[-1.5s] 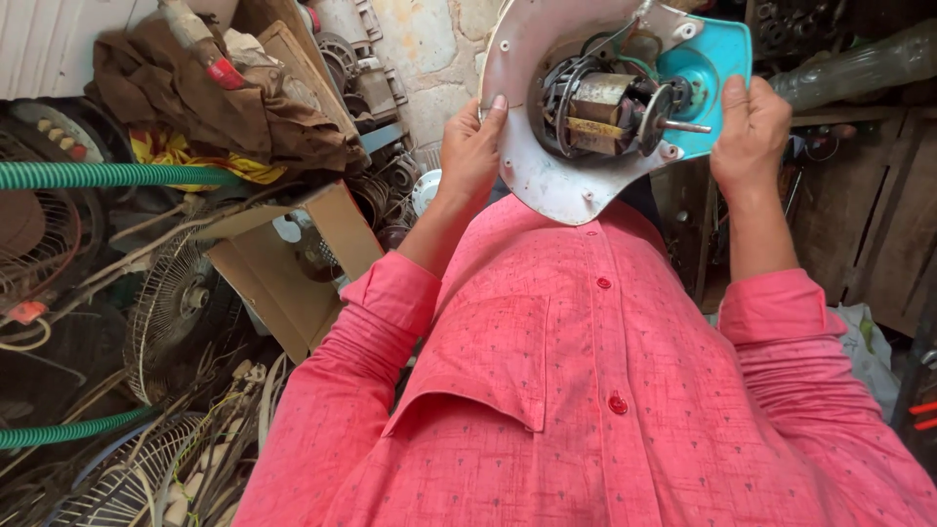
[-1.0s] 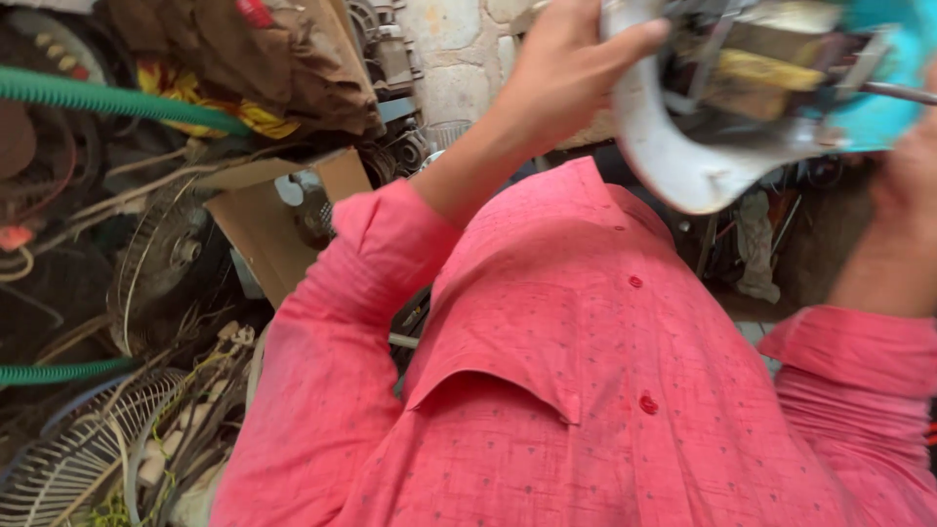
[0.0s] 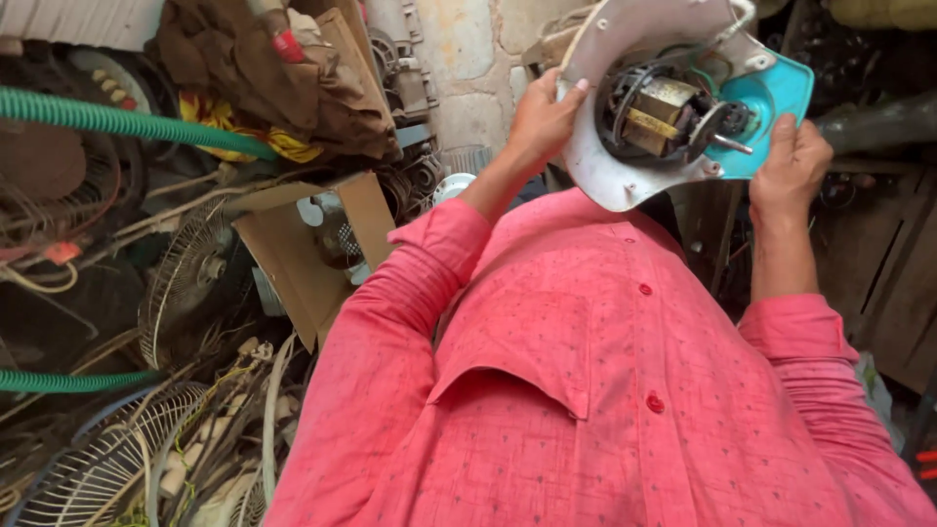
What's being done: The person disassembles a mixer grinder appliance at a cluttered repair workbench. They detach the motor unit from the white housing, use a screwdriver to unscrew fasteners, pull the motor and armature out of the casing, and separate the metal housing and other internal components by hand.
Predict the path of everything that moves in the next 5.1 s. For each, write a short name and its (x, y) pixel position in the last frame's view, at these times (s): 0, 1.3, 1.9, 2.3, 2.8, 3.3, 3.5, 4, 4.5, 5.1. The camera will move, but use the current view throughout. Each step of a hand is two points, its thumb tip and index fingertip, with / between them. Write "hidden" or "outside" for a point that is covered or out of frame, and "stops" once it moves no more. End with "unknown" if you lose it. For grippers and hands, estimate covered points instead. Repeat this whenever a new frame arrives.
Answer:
white plastic mixer housing: (644, 102) (601, 87) (548, 57) (539, 40) (563, 44) (565, 87) (580, 87) (595, 97) (568, 102) (557, 108)
electric motor unit: (662, 116) (614, 115) (577, 85) (561, 75) (581, 81) (588, 117) (596, 120) (618, 126) (592, 125) (587, 132)
turquoise plastic switch panel: (764, 114) (701, 117) (671, 73) (642, 68) (655, 86) (670, 120) (679, 127) (691, 134) (659, 153) (655, 155)
left hand: (587, 81)/(586, 73) (534, 147)/(541, 133) (483, 127)/(500, 109) (445, 102)/(471, 75) (467, 101)/(483, 75) (497, 143)/(509, 123) (510, 140)/(521, 130) (657, 83)/(703, 23) (656, 74)/(672, 63) (653, 82)/(658, 68)
right hand: (789, 109)/(772, 145) (727, 116)/(713, 148) (601, 151)/(647, 116) (587, 156)/(660, 56) (670, 112)/(656, 95) (679, 120)/(662, 130) (690, 124)/(673, 131) (686, 85)/(690, 72) (665, 94)/(677, 81) (665, 94)/(668, 94)

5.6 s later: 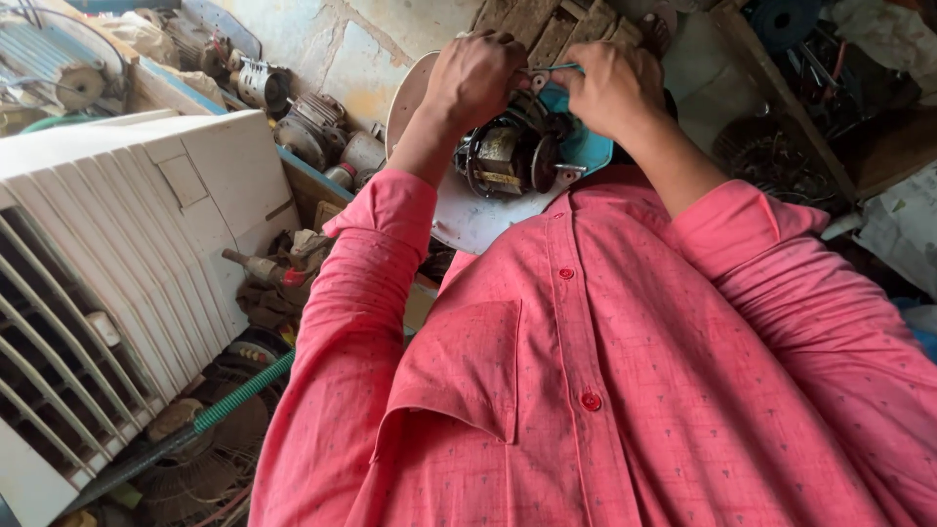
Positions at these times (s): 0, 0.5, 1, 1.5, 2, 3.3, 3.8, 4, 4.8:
white plastic mixer housing: (468, 158) (466, 151) (478, 136) (485, 130) (479, 132) (454, 142) (454, 147) (458, 144) (432, 135)
electric motor unit: (505, 158) (504, 151) (518, 137) (528, 134) (519, 141) (519, 144) (506, 153) (512, 150) (486, 134)
turquoise plastic switch panel: (581, 138) (580, 128) (593, 100) (606, 90) (603, 67) (595, 92) (553, 51) (576, 82) (548, 76)
left hand: (528, 80)/(514, 72) (530, 91)/(524, 83) (425, 159)/(376, 133) (458, 195)/(462, 186) (449, 192)/(455, 182) (437, 211)/(446, 197) (436, 220)/(441, 207) (437, 217)/(441, 202) (408, 203)/(413, 186)
right hand: (556, 76)/(565, 72) (558, 70)/(567, 51) (587, 88)/(602, 64) (602, 80)/(598, 67) (540, 173)/(538, 123) (501, 156)/(463, 129) (522, 162)/(515, 119) (565, 89)/(587, 79) (549, 68)/(571, 84)

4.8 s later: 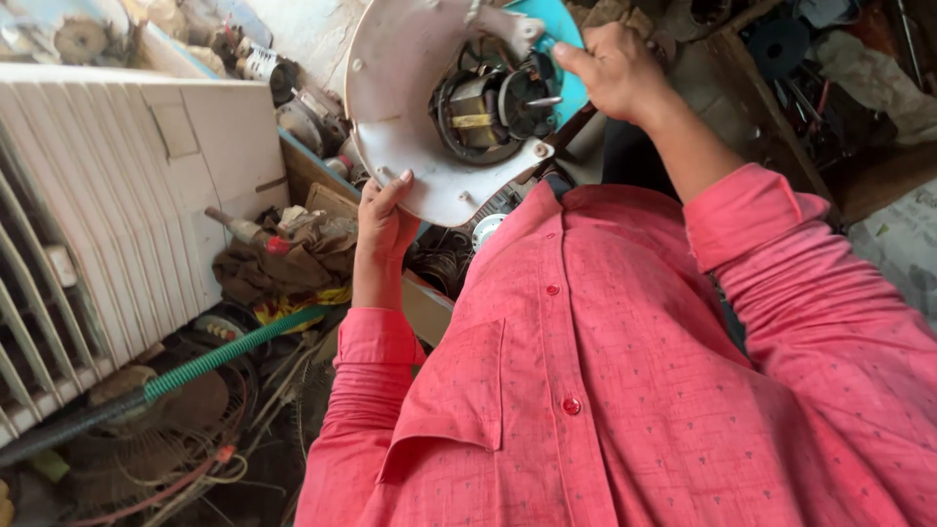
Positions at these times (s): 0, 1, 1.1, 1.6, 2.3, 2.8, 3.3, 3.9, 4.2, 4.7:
white plastic mixer housing: (436, 105) (454, 69) (452, 74) (485, 92) (511, 88) (525, 92) (537, 80) (535, 53) (528, 59) (508, 73)
electric motor unit: (490, 110) (482, 75) (486, 78) (532, 99) (563, 90) (577, 87) (589, 50) (590, 18) outside outside
turquoise plastic switch panel: (556, 56) (563, 5) (564, 13) (604, 35) (621, 20) (625, 18) outside outside outside (632, 14)
grey metal cylindrical casing: hidden hidden hidden hidden hidden hidden hidden (527, 105) (544, 84) (532, 86)
left hand: (405, 174)/(412, 158) (407, 159)/(412, 142) (411, 162)/(416, 144) (469, 178)/(478, 173) (514, 165)/(523, 162) (500, 139)/(506, 120) (539, 95)/(519, 78) (543, 71)/(522, 73) (532, 77)/(518, 75) (488, 117)/(521, 96)
right hand: (558, 47)/(578, 70) (534, 102)/(561, 87) (534, 105)/(557, 96) (607, 107)/(613, 92) outside (627, 6)/outside (593, 93)/(534, 58) (613, 62)/outside (642, 51)/outside (720, 35)/outside

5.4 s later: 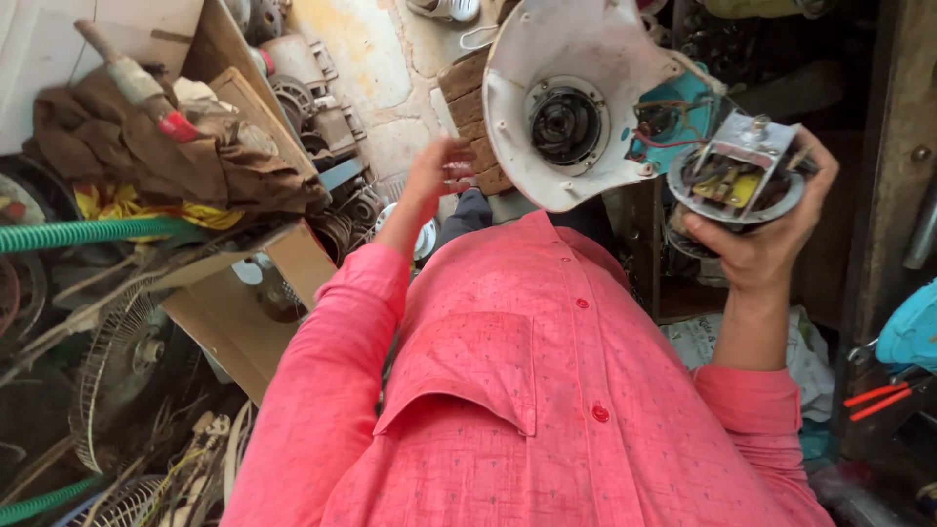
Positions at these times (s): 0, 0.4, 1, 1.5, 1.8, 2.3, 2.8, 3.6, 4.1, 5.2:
white plastic mixer housing: (574, 105) (573, 110) (577, 124) (567, 122) (571, 120) (589, 141) (634, 144) (595, 141) (597, 112) (650, 128)
electric motor unit: (736, 176) (736, 177) (742, 163) (716, 160) (720, 156) (749, 163) (702, 140) (675, 175) (757, 127) (642, 130)
turquoise plastic switch panel: (676, 120) (676, 118) (673, 122) (671, 105) (673, 103) (692, 119) (686, 107) (677, 88) (672, 110) (730, 48)
grey metal cylindrical casing: (565, 123) (567, 126) (568, 128) (565, 124) (566, 125) (579, 122) (572, 107) (531, 112) (569, 119) (576, 98)
left hand: (451, 129)/(472, 136) (538, 157)/(540, 135) (544, 135)/(536, 108) (467, 113)/(452, 103) (515, 96)/(504, 69) (530, 145)/(537, 139) (622, 149)/(602, 127) (590, 206)/(552, 148) (550, 149)/(557, 117) (618, 224)/(618, 187)
right hand: (691, 217)/(787, 141) (691, 226)/(787, 146) (691, 220)/(792, 125) (666, 215)/(763, 120) (669, 210)/(764, 111) (698, 223)/(791, 125) (658, 200)/(745, 104) (713, 212)/(652, 135) (764, 177)/(753, 72) (631, 200)/(637, 104)

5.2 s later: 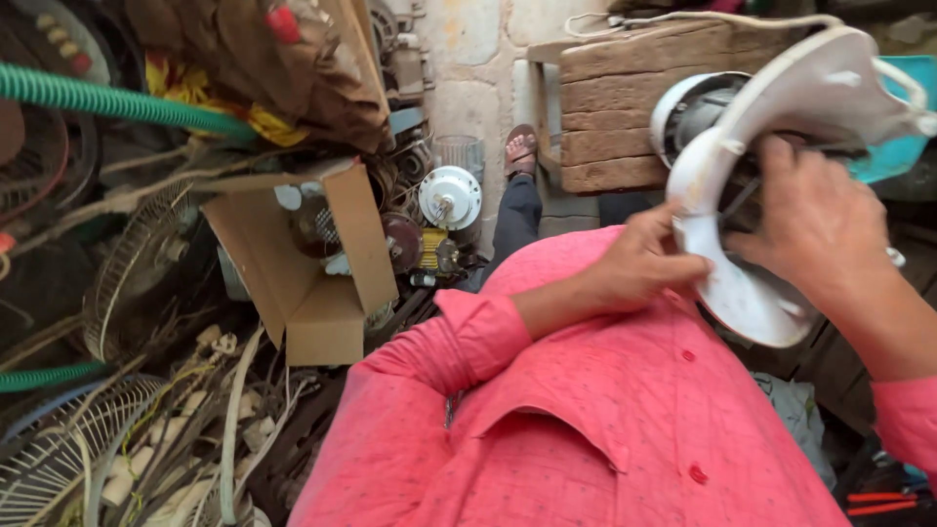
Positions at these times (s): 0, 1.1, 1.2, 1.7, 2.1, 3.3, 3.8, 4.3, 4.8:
white plastic mixer housing: (776, 176) (715, 181) (719, 179) (678, 194) (672, 186) (667, 188) (719, 216) (802, 223) (786, 229)
electric motor unit: (769, 176) (726, 182) (722, 181) (679, 200) (673, 195) (676, 192) (719, 230) (837, 258) (821, 270)
turquoise plastic switch panel: (896, 117) (861, 157) (862, 157) (814, 168) (807, 173) (795, 178) (824, 185) (834, 137) (823, 124)
grey metal cylindrical casing: (706, 120) hidden hidden hidden hidden hidden hidden (697, 177) (693, 165)
left hand: (707, 264)/(718, 226) (636, 228)/(661, 177) (629, 228)/(653, 175) (665, 175)/(667, 149) (644, 175)/(652, 160) (626, 185)/(640, 156) (657, 183)/(656, 127) (661, 223)/(678, 141) (666, 193)/(668, 130)
right hand: (726, 243)/(775, 147) (722, 280)/(731, 219) (720, 280)/(731, 216) (703, 301)/(711, 239) (704, 303)/(711, 240) (715, 295)/(722, 223) (732, 321)/(741, 257) (818, 333)/(812, 281) (806, 342)/(792, 301)

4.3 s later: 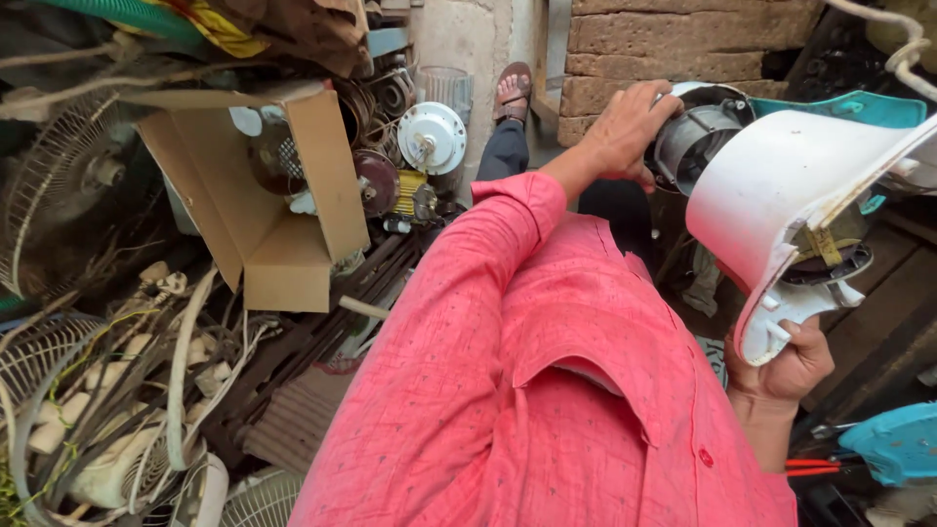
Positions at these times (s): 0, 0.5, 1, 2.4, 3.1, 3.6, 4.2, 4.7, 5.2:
white plastic mixer housing: (798, 205) (781, 210) (775, 202) (678, 112) (687, 111) (693, 116) (678, 119) (676, 118) (659, 118)
electric motor unit: (827, 246) (808, 257) (794, 246) (682, 128) (693, 122) (696, 122) (683, 125) stops
turquoise plastic switch panel: (849, 114) (844, 100) (851, 139) (806, 144) (820, 140) (821, 139) (804, 140) (803, 139) (790, 139)
grey metal cylindrical casing: (700, 143) (698, 130) (746, 104) (537, 54) (572, 133) (595, 133) (583, 132) (587, 136) (570, 127)
left hand: (654, 190)/(687, 101) (664, 158)/(678, 87) (730, 146)/(773, 52) (462, 82)/outside (544, 155)/(574, 78) (567, 141)/(605, 92) (557, 144)/(591, 98) (565, 147)/(597, 97) (542, 145)/(572, 94)
right hand: (793, 319)/(797, 266) (778, 327)/(773, 285) (759, 325)/(768, 261) (646, 214)/(710, 168) (655, 205)/(706, 162) (672, 197)/(695, 160) (783, 156)/(762, 124) (777, 120)/(756, 93) (775, 125)/(748, 96)

